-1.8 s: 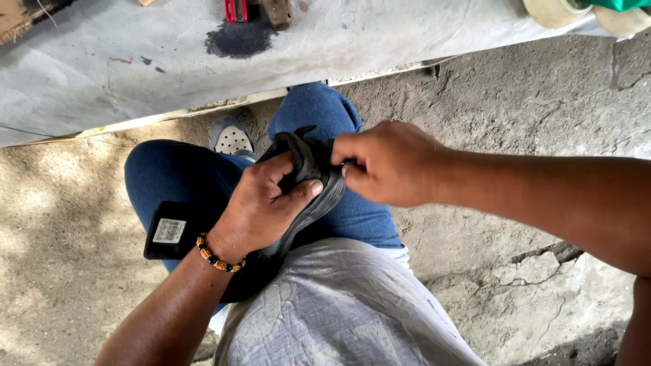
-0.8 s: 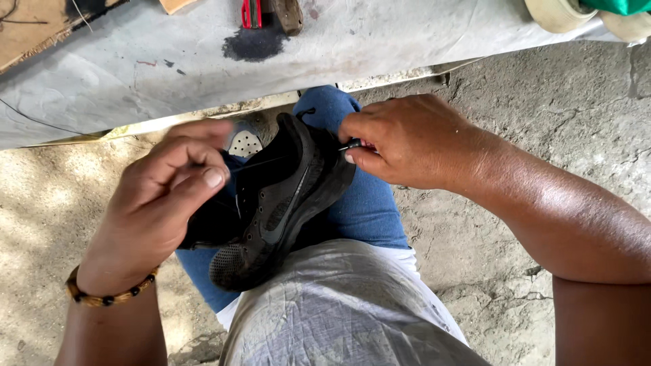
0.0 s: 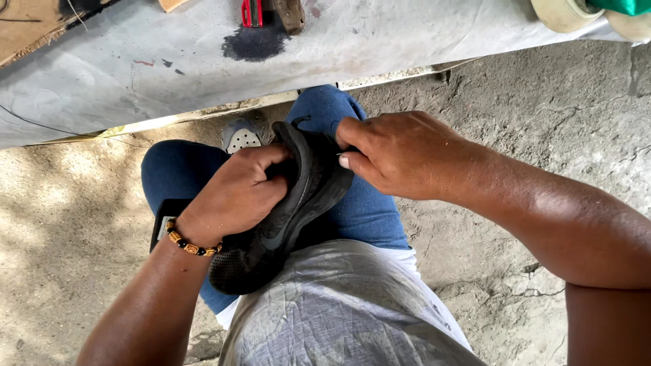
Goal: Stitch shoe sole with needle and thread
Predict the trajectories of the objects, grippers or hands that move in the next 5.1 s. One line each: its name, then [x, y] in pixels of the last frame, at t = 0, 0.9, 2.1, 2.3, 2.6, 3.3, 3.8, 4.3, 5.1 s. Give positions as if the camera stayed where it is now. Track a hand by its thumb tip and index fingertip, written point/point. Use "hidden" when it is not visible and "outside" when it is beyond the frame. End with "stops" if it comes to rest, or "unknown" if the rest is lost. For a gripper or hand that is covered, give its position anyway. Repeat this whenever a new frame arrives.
black sneaker: [290, 203] [291, 200] [293, 216] [294, 215] [292, 212] [291, 213] [292, 215] [292, 216] [288, 206]
red and black handled stitching awl: hidden [382, 148] [387, 155] [390, 159] [398, 164] [375, 161] [380, 154] [382, 164] [372, 157]
thin black thread: hidden [346, 115] hidden hidden [365, 155] [348, 142] [352, 144] [355, 146] hidden
left hand: [288, 173]/[309, 172] [263, 154]/[270, 139] [320, 174]/[290, 162] [318, 173]/[289, 162] [312, 169]/[289, 157] [314, 172]/[287, 162] [315, 173]/[290, 162] [315, 173]/[291, 162] [301, 157]/[283, 158]
right hand: [345, 159]/[354, 146] [341, 165]/[366, 144] [373, 161]/[364, 146] [378, 161]/[368, 150] [392, 172]/[380, 172] [364, 168]/[359, 155] [366, 163]/[363, 149] [366, 172]/[362, 159] [361, 165]/[357, 149]

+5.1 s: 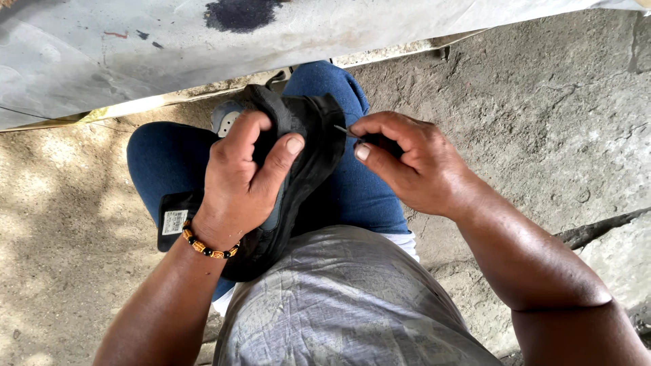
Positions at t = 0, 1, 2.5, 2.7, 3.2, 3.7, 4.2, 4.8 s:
red and black handled stitching awl: [373, 140] [389, 148] [422, 154] [640, 116] [453, 137] [383, 130] [405, 121] [433, 145]
thin black thread: hidden [359, 118] [374, 123] [471, 83] [366, 35] [351, 46] [361, 110] [370, 86]
left hand: [297, 141]/[278, 142] [311, 156]/[286, 160] [312, 156]/[284, 158] [294, 147]/[275, 144] [301, 149]/[279, 142] [303, 152]/[277, 154] [308, 159]/[282, 159] [311, 163]/[283, 160]
right hand: [362, 149]/[357, 132] [377, 158]/[368, 132] [413, 140]/[395, 141] outside/[625, 122] [481, 118]/[457, 135] [356, 133]/[351, 127] [373, 136]/[369, 117] [425, 114]/[408, 132]

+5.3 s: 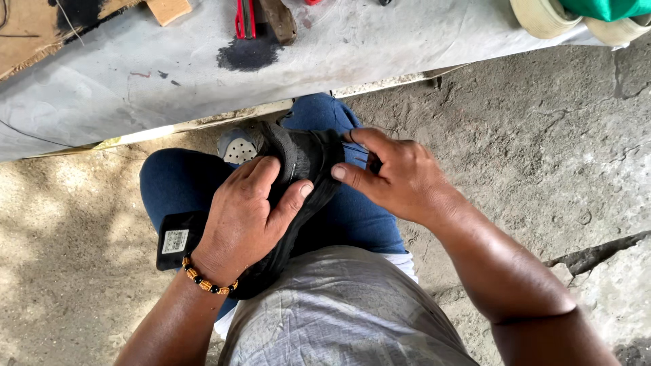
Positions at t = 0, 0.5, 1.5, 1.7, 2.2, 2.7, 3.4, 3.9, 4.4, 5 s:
black sneaker: [290, 219] [286, 218] [281, 210] [282, 208] [281, 207] [282, 207] [284, 200] [286, 190] [286, 180] [286, 180]
red and black handled stitching awl: [373, 162] [381, 155] [379, 156] [379, 153] [378, 156] [381, 151] [380, 168] [379, 179] [354, 138] [351, 128]
thin black thread: [353, 142] [358, 123] [352, 133] [351, 134] [351, 138] [355, 143] [370, 142] [366, 140] hidden hidden
left hand: [305, 185]/[276, 187] [297, 184]/[267, 184] [262, 164]/[240, 167] [242, 167]/[219, 185] [275, 160]/[255, 166] [257, 154]/[247, 162] [308, 177]/[290, 170] [293, 154]/[274, 151] [288, 152]/[295, 141] [290, 159]/[290, 150]
right hand: [343, 173]/[348, 141] [334, 171]/[374, 151] [334, 170]/[374, 162] [334, 171]/[373, 161] [333, 172]/[372, 162] [337, 167]/[368, 159] [386, 147]/[388, 153] [375, 186]/[367, 173] [349, 148]/[328, 124] [340, 136]/[323, 115]

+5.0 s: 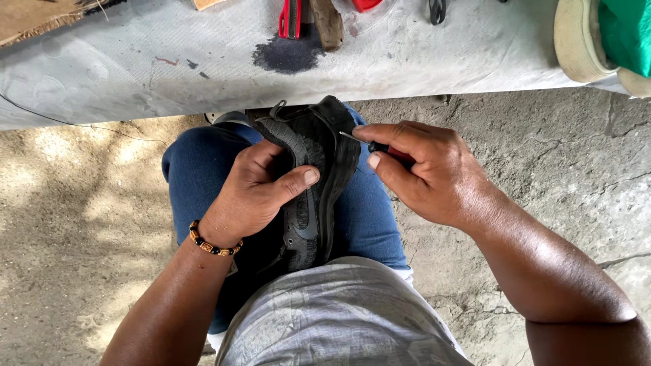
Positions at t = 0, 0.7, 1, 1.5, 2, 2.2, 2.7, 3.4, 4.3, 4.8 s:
black sneaker: [307, 193] [310, 190] [310, 192] [311, 204] [324, 207] [323, 207] [320, 208] [312, 202] [315, 206] [319, 204]
red and black handled stitching awl: [386, 150] [368, 139] [379, 142] [401, 149] [396, 159] [380, 159] [378, 155] [375, 148] [378, 146] [409, 146]
left hand: [316, 172]/[315, 162] [321, 171]/[296, 174] [325, 169]/[317, 165] [335, 174]/[337, 171] [343, 175]/[334, 176] [344, 175]/[328, 180] [330, 168]/[338, 163] [299, 157]/[310, 161] [317, 167]/[333, 163] [317, 164]/[327, 154]
right hand: [373, 157]/[357, 132] [376, 142]/[355, 124] [368, 139]/[381, 141] [398, 161]/[369, 157] [397, 168]/[378, 158] [393, 171]/[389, 157] [381, 168]/[371, 162] [378, 158]/[378, 143] [370, 160]/[380, 140] [373, 168]/[394, 139]

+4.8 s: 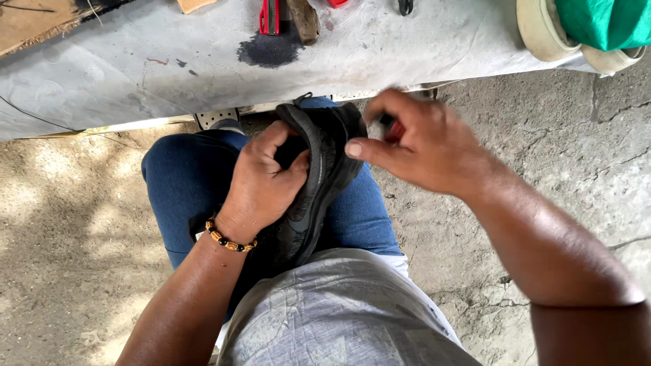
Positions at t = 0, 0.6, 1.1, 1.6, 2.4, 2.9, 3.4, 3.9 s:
black sneaker: [309, 188] [303, 186] [304, 190] [308, 183] [307, 181] [289, 144] [275, 154] [289, 164]
red and black handled stitching awl: [390, 127] [388, 138] [386, 141] [382, 120] [398, 145] [354, 125] [338, 127] [349, 139]
left hand: [305, 151]/[314, 141] [215, 146]/[224, 131] [285, 160]/[273, 142] [330, 166]/[304, 153] [328, 165]/[304, 157] [312, 145]/[288, 134] [289, 143]/[275, 132] [307, 155]/[298, 149]
right hand: [356, 149]/[376, 123] [346, 155]/[373, 131] [352, 157]/[369, 132] [384, 127]/[372, 108] [388, 154]/[375, 140] [342, 135]/[333, 124] [327, 134]/[318, 125] [335, 147]/[334, 138]

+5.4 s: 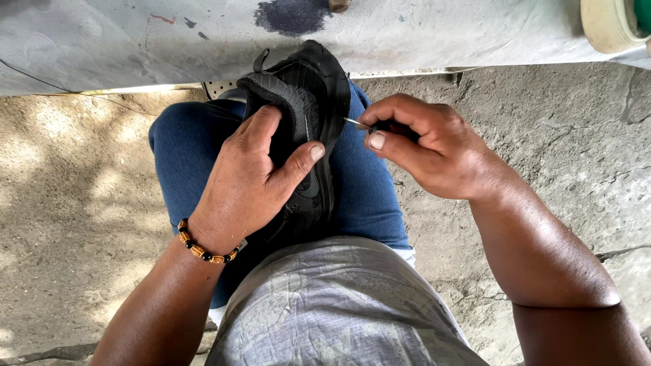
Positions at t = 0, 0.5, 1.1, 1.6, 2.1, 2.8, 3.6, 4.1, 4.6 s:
black sneaker: [303, 142] [302, 141] [301, 141] [296, 142] [287, 197] stops
red and black handled stitching awl: [387, 128] [382, 120] [381, 121] [376, 119] [380, 162] [388, 153] [378, 156] [383, 140] [389, 132]
left hand: [316, 147]/[288, 137] [310, 150]/[284, 119] [316, 153]/[288, 116] [298, 144]/[290, 124] [300, 173]/[306, 154] [312, 183]/[303, 158] [315, 187]/[304, 163] stops
right hand: [371, 139]/[361, 124] [367, 131]/[361, 111] [364, 132]/[360, 109] [354, 130]/[352, 110] [362, 170]/[357, 150] [370, 162]/[364, 140] [363, 162]/[358, 145] [368, 145]/[362, 127] [376, 132]/[367, 120]

